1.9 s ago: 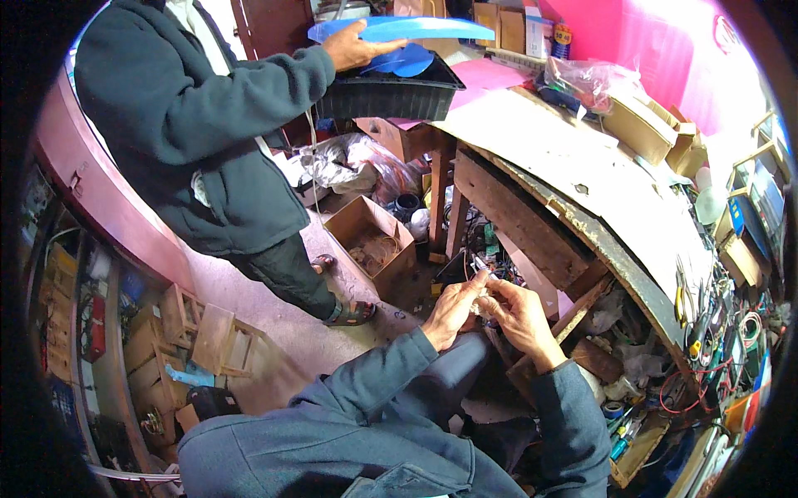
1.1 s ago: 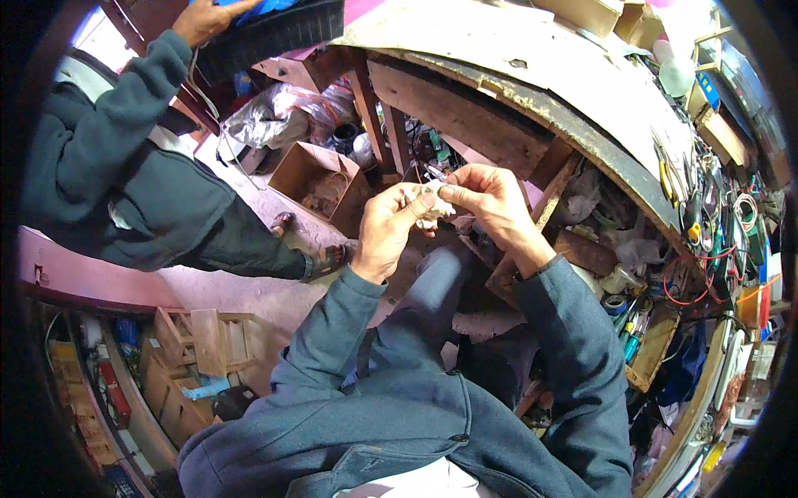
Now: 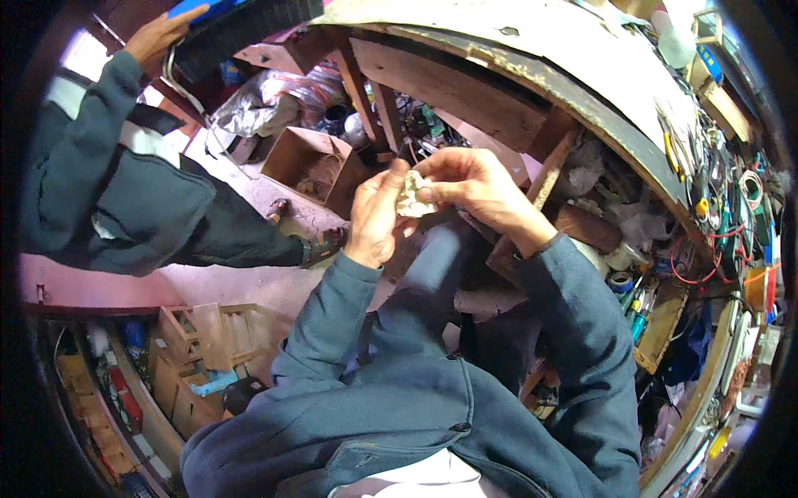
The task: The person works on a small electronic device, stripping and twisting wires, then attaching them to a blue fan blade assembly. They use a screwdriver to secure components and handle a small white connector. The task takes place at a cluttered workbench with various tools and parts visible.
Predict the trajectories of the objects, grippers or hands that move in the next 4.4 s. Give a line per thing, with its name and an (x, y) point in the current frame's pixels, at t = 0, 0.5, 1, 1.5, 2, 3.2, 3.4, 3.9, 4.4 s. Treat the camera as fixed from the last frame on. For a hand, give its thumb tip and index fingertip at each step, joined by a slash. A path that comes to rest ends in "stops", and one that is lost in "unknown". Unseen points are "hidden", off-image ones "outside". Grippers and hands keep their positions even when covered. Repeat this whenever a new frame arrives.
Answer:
crumpled off-white rag: (414, 195) (422, 161) (432, 159) (429, 163) (452, 143) (431, 173) (427, 180) (407, 171) (408, 216)
left hand: (393, 161)/(419, 179) (351, 149)/(427, 157) (345, 153)/(445, 164) (343, 149)/(436, 161) (340, 146)/(424, 147) (412, 177)/(432, 177) (407, 181)/(420, 183) (398, 172)/(412, 169) (400, 178)/(409, 182)
right hand: (424, 190)/(419, 179) (442, 162)/(433, 143) (441, 157)/(436, 155) (438, 158)/(431, 147) (459, 139)/(450, 135) (429, 184)/(429, 168) (422, 190)/(418, 176) (418, 196)/(409, 169) (409, 203)/(413, 177)

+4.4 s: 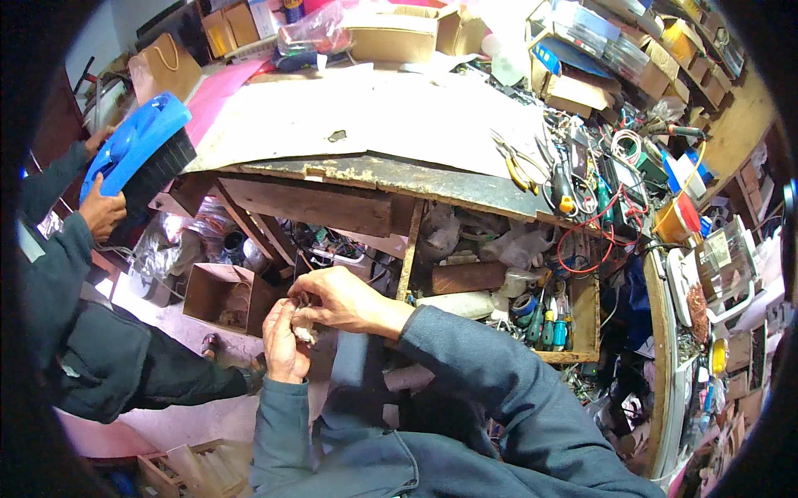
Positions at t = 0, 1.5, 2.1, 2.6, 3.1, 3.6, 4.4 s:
crumpled off-white rag: (303, 329) (305, 300) (314, 304) (313, 297) (285, 317) (308, 290) (312, 275)
left hand: (287, 298)/(296, 299) (299, 297)/(308, 296) (334, 311)/(323, 287) (310, 303)/(319, 299) (273, 300)/(292, 311) (252, 297)/(312, 287) (232, 302)/(283, 283)
right hand: (298, 319)/(295, 295) (313, 305)/(302, 285) (319, 296)/(323, 289) (313, 286)/(317, 291) (309, 297)/(310, 294) (313, 286)/(312, 275) (311, 265)/(314, 267)

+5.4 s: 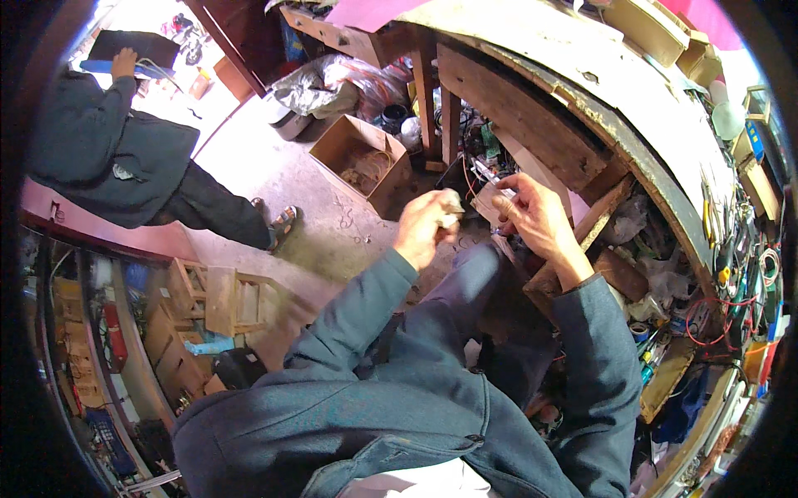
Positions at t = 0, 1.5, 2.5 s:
left hand: (446, 193)/(456, 198) (297, 329)/(306, 309) (562, 274)/(583, 265)
right hand: (496, 206)/(502, 198) (658, 360)/(663, 346) (644, 344)/(657, 336)

